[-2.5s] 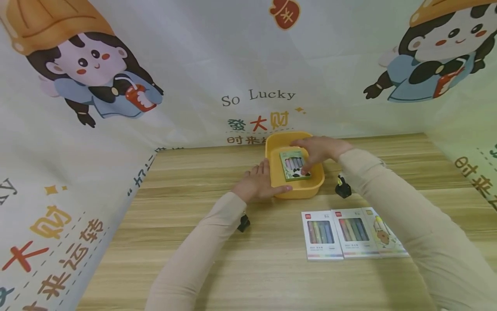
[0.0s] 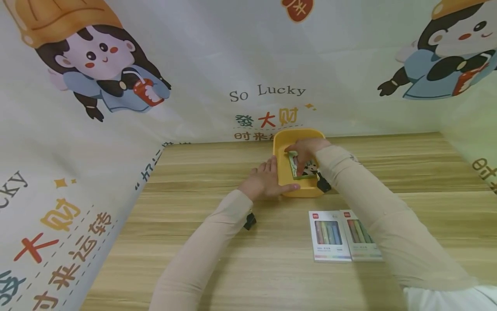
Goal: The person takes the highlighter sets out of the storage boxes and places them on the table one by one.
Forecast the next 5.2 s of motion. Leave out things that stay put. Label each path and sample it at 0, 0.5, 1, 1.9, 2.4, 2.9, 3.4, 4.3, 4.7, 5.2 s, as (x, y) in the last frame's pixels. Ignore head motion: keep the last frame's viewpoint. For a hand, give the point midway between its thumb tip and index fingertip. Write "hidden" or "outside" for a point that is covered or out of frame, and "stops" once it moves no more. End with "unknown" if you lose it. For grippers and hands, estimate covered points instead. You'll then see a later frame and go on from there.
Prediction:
green panda highlighter box: (303, 165) (303, 165) (304, 165) (304, 165) (304, 161) (303, 159) (305, 158) (312, 158) (318, 160) (323, 163)
right hand: (282, 162) (282, 164) (282, 165) (282, 166) (281, 160) (281, 159) (282, 158) (288, 157) (294, 160) (297, 164)

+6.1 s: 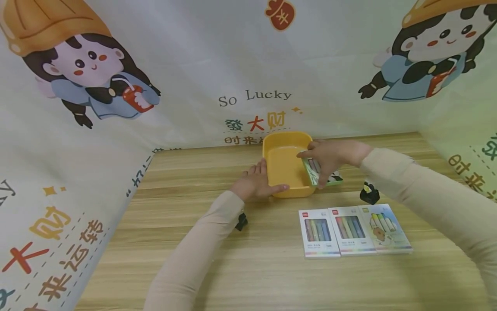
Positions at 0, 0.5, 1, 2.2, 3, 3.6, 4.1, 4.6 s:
green panda highlighter box: (322, 170) (330, 172) (339, 174) (365, 178) (381, 185) (395, 193) (402, 200) (407, 206)
right hand: (297, 171) (305, 172) (312, 174) (335, 180) (349, 186) (362, 193) (368, 199) (371, 203)

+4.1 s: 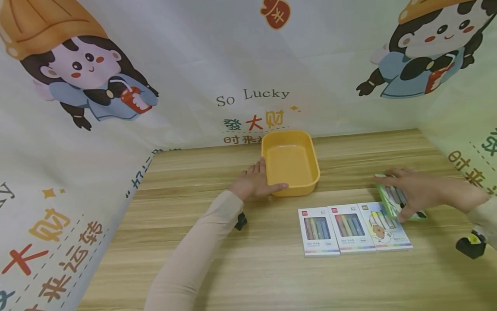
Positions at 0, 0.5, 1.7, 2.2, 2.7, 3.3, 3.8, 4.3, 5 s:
green panda highlighter box: (401, 198) (406, 204) (416, 214) (417, 218) (418, 220) stops
right hand: (367, 197) (370, 201) (381, 212) (382, 215) (384, 214) (384, 216) stops

